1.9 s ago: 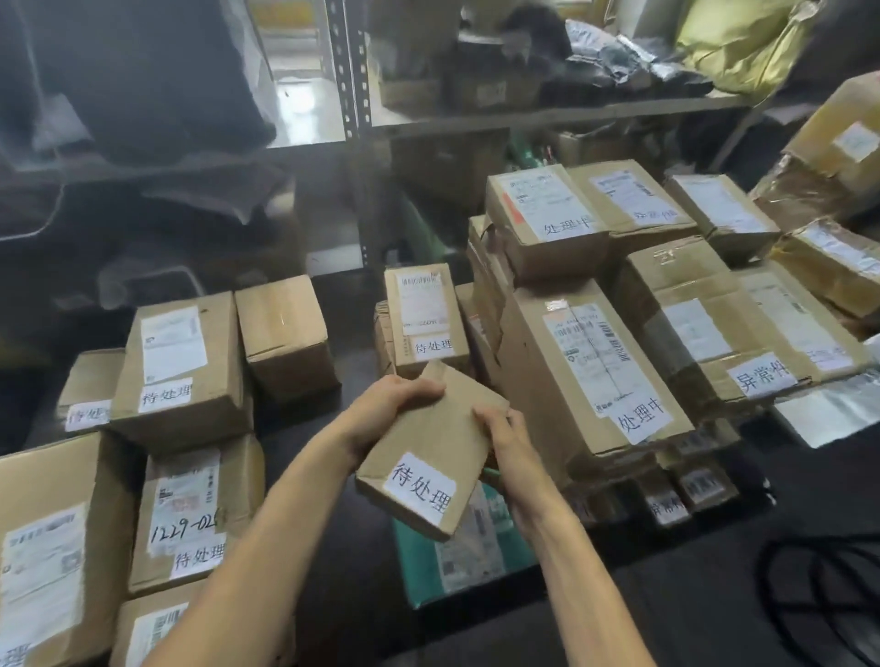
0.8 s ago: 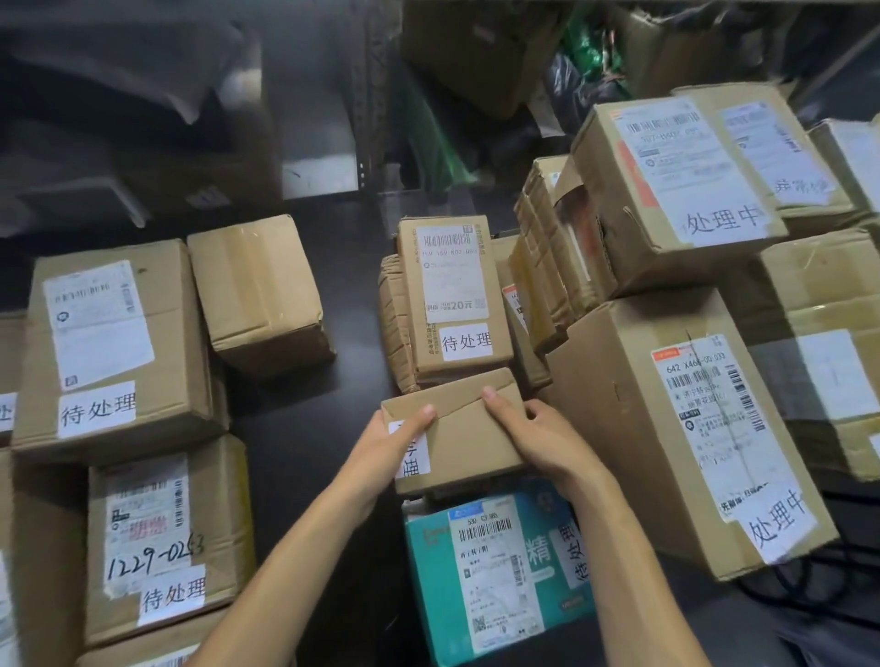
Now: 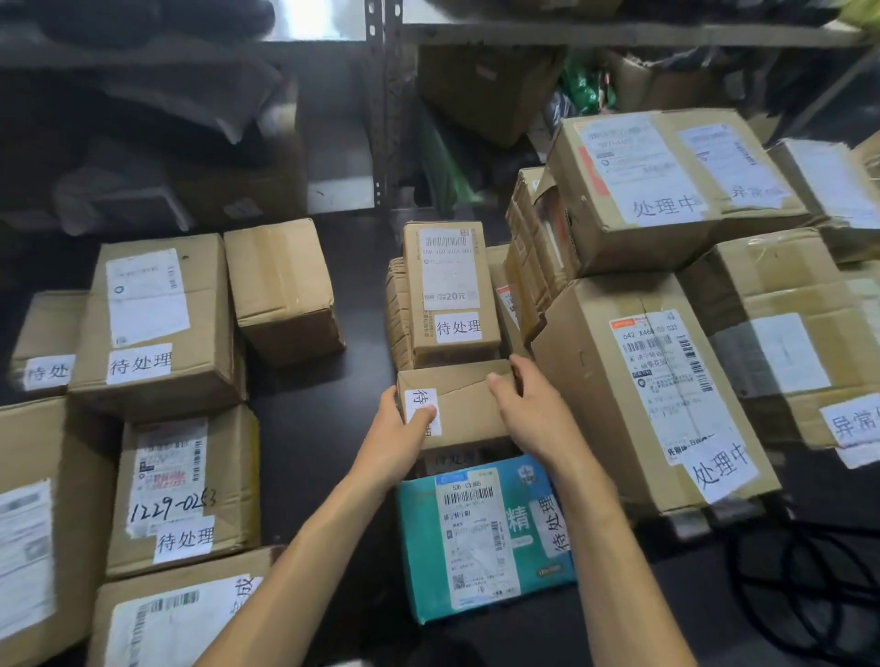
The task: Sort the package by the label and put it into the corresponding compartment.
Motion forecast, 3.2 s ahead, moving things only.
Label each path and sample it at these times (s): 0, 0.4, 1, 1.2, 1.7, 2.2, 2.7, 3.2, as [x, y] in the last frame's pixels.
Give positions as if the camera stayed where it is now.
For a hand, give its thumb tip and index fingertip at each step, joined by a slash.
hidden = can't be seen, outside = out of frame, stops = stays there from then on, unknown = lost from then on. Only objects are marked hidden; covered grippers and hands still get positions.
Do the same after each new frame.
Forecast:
medium cardboard box with pale shipping label: [158, 323] [158, 323] [173, 318] [187, 316] [161, 310] [223, 392] [434, 300] [465, 255]
left hand: [429, 403]/[407, 381] [300, 449]/[324, 438] [82, 335]/[59, 310] [116, 336]/[106, 318] [83, 347]/[79, 311] [51, 487]/[88, 411] [384, 332]/[390, 299] [428, 252]/[417, 251]
right hand: [493, 367]/[506, 347] [318, 375]/[304, 404] [186, 333]/[229, 335] [192, 337]/[201, 346] [170, 356]/[191, 346] [275, 544]/[325, 414] [502, 371]/[498, 330] [504, 294]/[520, 284]

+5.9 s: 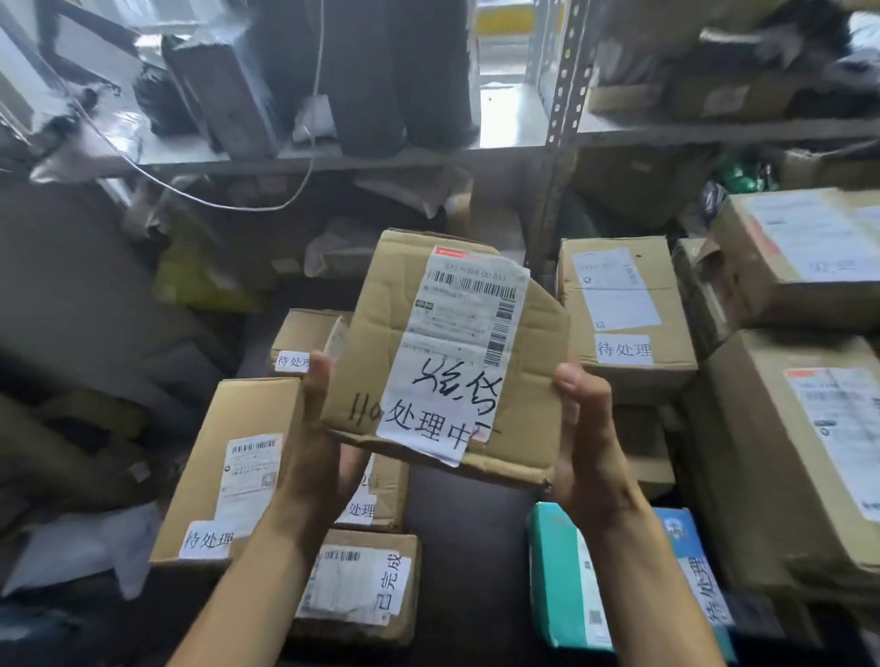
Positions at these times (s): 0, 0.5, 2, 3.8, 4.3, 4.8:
deep cardboard box with crushed corner and handwriting: [447, 360] [534, 477] outside hidden hidden [877, 357]
left hand: [346, 362]/[368, 353] [419, 521]/[491, 458] [843, 120]/outside unknown
right hand: [547, 380]/[517, 323] [651, 524]/[629, 415] outside unknown

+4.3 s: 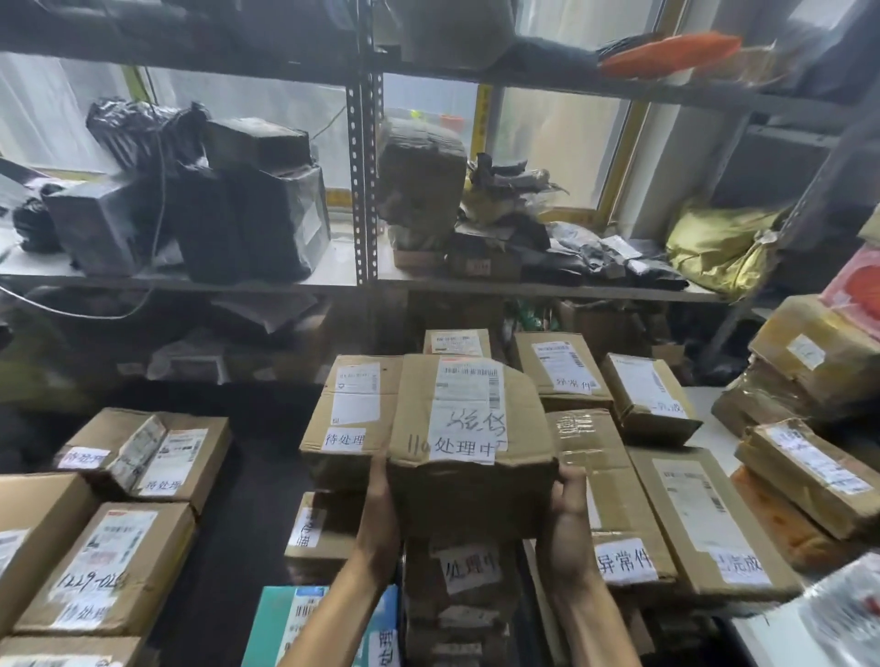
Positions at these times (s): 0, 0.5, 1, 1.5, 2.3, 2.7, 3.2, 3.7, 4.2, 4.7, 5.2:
long cardboard box: [34, 536] [34, 536] [34, 536] [34, 536] [34, 536] [11, 585] [7, 562] [73, 518] [229, 518] [348, 573] [369, 564]

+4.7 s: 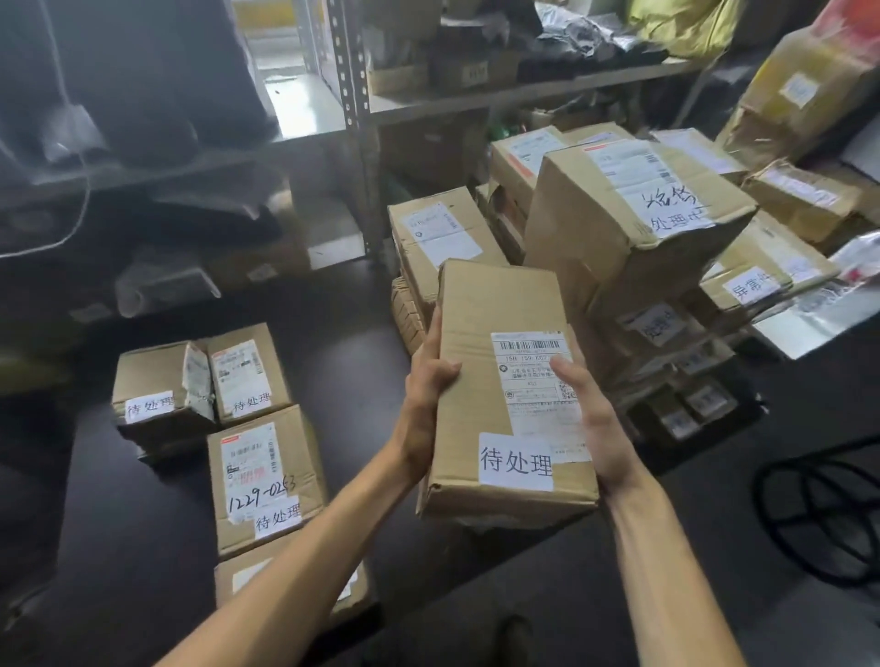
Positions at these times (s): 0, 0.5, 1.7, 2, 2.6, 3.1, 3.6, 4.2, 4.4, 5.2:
long cardboard box: [506, 392] [531, 377] [538, 380] [545, 380] [520, 371] stops
small wrinkled cardboard box: [162, 392] [162, 392] [162, 392] [162, 392] [162, 392] [166, 388] [149, 396] [195, 365] [261, 364] [446, 213]
left hand: [464, 366]/[454, 320] [491, 370]/[461, 336] [489, 373]/[460, 349] [483, 369]/[463, 342] [253, 369]/[267, 351] [113, 368]/[107, 357] [122, 386]/[116, 395] [134, 360]/[163, 375] [201, 350]/[223, 369] [418, 194]/[397, 215]
right hand: [536, 358]/[515, 341] [548, 356]/[541, 315] [534, 360]/[531, 326] [524, 359]/[504, 346] [293, 353]/[266, 349] [171, 359]/[176, 355] [137, 398]/[147, 375] [190, 376]/[207, 347] [274, 375]/[285, 344] [482, 200]/[480, 195]

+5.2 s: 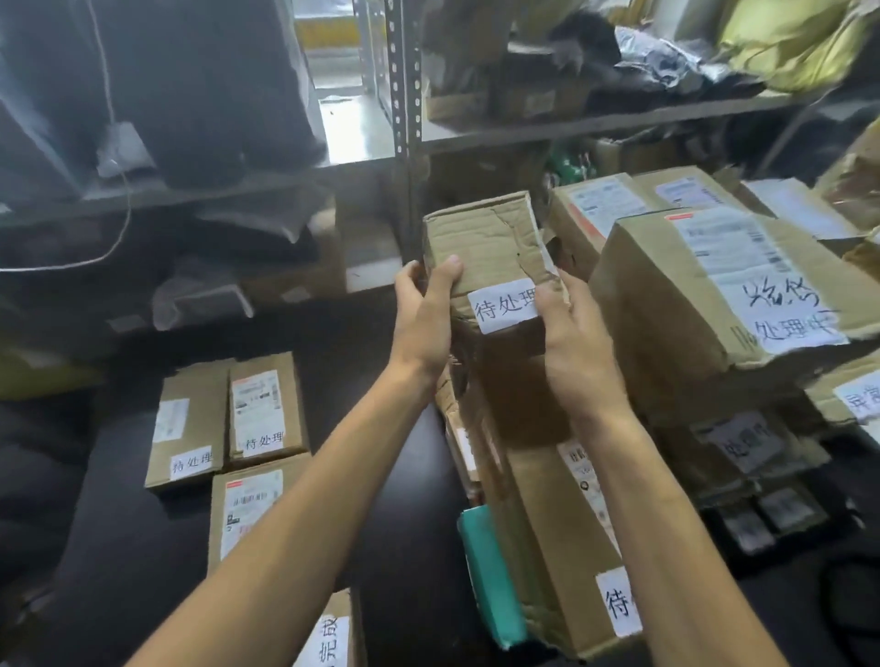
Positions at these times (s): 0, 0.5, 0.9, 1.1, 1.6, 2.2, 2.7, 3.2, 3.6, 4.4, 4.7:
small wrinkled cardboard box: [491, 268] [518, 271] stops
narrow taped cardboard box: [265, 408] [265, 408] [265, 408] [265, 408] [265, 408] [265, 408] [276, 390] [317, 356] [409, 422] [601, 428] [601, 427]
left hand: [459, 256]/[434, 268] [487, 236]/[461, 249] [495, 276]/[477, 262] [490, 286]/[484, 280] [355, 355]/[383, 354] [203, 393]/[228, 385] [242, 387]/[260, 395] [297, 363]/[289, 357] [375, 440]/[364, 404] [578, 418]/[537, 383] [584, 426]/[528, 371]
right hand: [536, 275]/[533, 261] [523, 306]/[565, 263] [501, 329]/[527, 283] [498, 333]/[514, 282] [359, 371]/[352, 329] [272, 354]/[284, 332] [273, 391]/[301, 393] [314, 356]/[350, 345] [417, 439]/[461, 402] [673, 452]/[656, 396] [679, 446]/[676, 405]

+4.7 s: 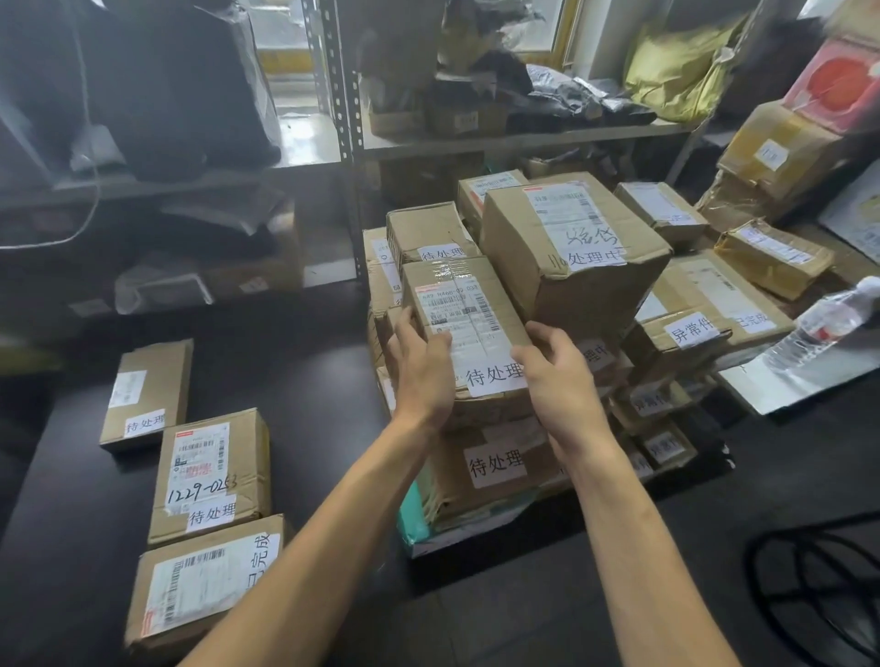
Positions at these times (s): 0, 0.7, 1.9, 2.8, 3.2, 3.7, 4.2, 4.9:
cardboard box marked 1229-0253: [210, 477] [210, 477] [210, 473] [255, 322] [343, 246] [429, 195] [419, 192] [406, 180]
left hand: [446, 327]/[418, 302] [464, 316]/[424, 279] [190, 427]/[190, 433] [208, 289]/[225, 269] [292, 212]/[322, 220] [391, 164]/[395, 193] [391, 170]/[376, 183] [384, 161]/[364, 167]
right hand: [516, 343]/[523, 320] [525, 344]/[523, 324] [223, 444]/[238, 451] [307, 290]/[312, 282] [401, 203]/[376, 222] [475, 153]/[484, 133] [458, 167]/[453, 150] [434, 152]/[430, 142]

